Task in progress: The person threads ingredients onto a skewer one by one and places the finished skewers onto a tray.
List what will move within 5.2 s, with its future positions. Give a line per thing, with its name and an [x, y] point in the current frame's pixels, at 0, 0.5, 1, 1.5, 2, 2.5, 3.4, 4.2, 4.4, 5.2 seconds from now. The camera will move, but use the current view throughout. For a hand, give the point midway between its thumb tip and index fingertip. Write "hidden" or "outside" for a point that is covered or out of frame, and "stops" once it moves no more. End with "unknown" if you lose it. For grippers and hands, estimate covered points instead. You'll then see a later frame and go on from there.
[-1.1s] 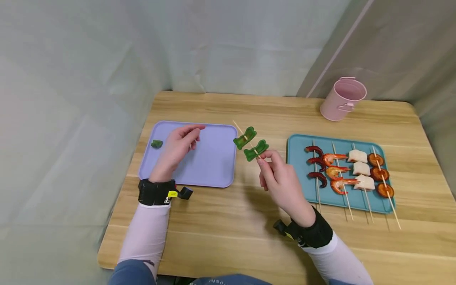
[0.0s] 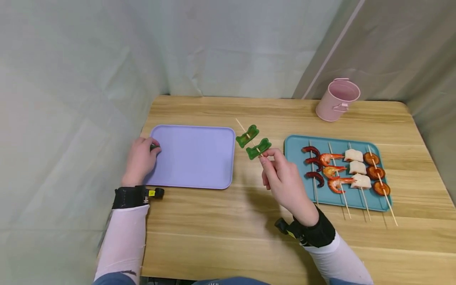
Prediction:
wooden skewer with green pepper: [259, 150] [254, 152] [248, 158] [249, 157] [249, 159] [252, 156] [251, 156] [251, 158] [244, 161] hidden
large green pepper piece: [248, 136] [243, 138] [236, 146] [238, 145] [238, 147] [241, 145] [239, 145] [239, 146] [231, 151] hidden
small green pepper piece: [153, 146] [182, 134] [220, 130] [223, 129] [228, 132] [231, 132] [231, 133] [232, 136] [223, 143] hidden
left hand: [150, 147] [175, 129] [212, 125] [215, 125] [220, 129] [223, 130] [224, 134] [225, 138] [223, 129] unknown
right hand: [253, 158] [250, 161] [244, 166] [244, 165] [244, 166] [246, 165] [247, 163] [247, 165] [241, 167] unknown

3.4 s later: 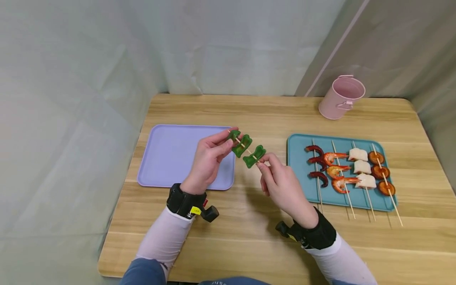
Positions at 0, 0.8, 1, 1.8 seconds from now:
wooden skewer with green pepper: [254, 158] [254, 159] [247, 163] hidden
large green pepper piece: [242, 146] [242, 147] [234, 153] hidden
small green pepper piece: [234, 135] [236, 139] [226, 146] hidden

